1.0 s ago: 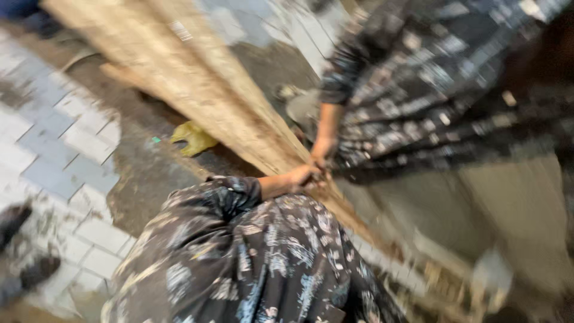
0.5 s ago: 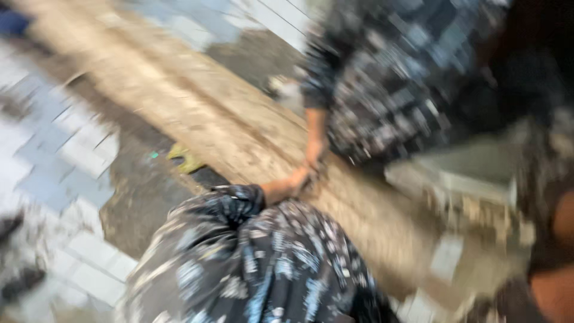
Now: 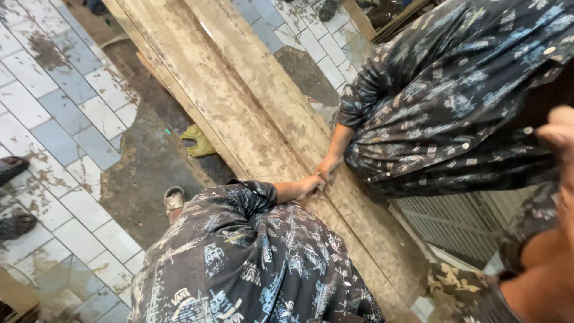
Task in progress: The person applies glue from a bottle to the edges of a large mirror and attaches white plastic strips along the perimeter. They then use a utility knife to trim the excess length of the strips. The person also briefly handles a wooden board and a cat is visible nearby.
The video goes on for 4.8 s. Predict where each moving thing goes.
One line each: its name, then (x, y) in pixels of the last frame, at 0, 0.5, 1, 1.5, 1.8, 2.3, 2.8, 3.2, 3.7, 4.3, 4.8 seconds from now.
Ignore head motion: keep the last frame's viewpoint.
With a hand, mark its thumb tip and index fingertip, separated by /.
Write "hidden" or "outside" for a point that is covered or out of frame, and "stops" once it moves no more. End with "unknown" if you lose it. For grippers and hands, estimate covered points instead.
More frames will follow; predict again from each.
large wood-backed mirror: (422, 126) (401, 100) (375, 45) outside outside outside outside outside outside outside outside
left hand: (330, 187)/(330, 187) (311, 188)/(307, 186) (184, 156)/(180, 149) (37, 21)/(32, 10) outside outside outside outside outside outside outside
right hand: (549, 137)/(537, 132) (498, 76)/(530, 72) (476, 69)/(495, 75) unknown

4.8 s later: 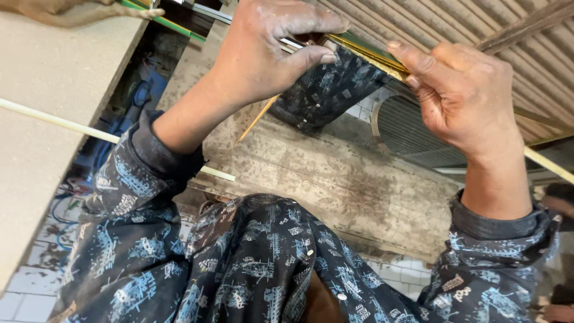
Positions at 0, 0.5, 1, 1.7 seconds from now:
large wood-backed mirror: (368, 130) (368, 125) (395, 132) (380, 110)
green-gold trim strip with white backing: (377, 54) (442, 56) (539, 51) (508, 34)
left hand: (328, 57)/(334, 26) (312, 65)/(322, 37) (302, 61)/(303, 38) (297, 50)/(280, 46)
right hand: (408, 73)/(390, 48) (385, 89)/(343, 56) (368, 75)/(339, 39) (368, 66)/(342, 31)

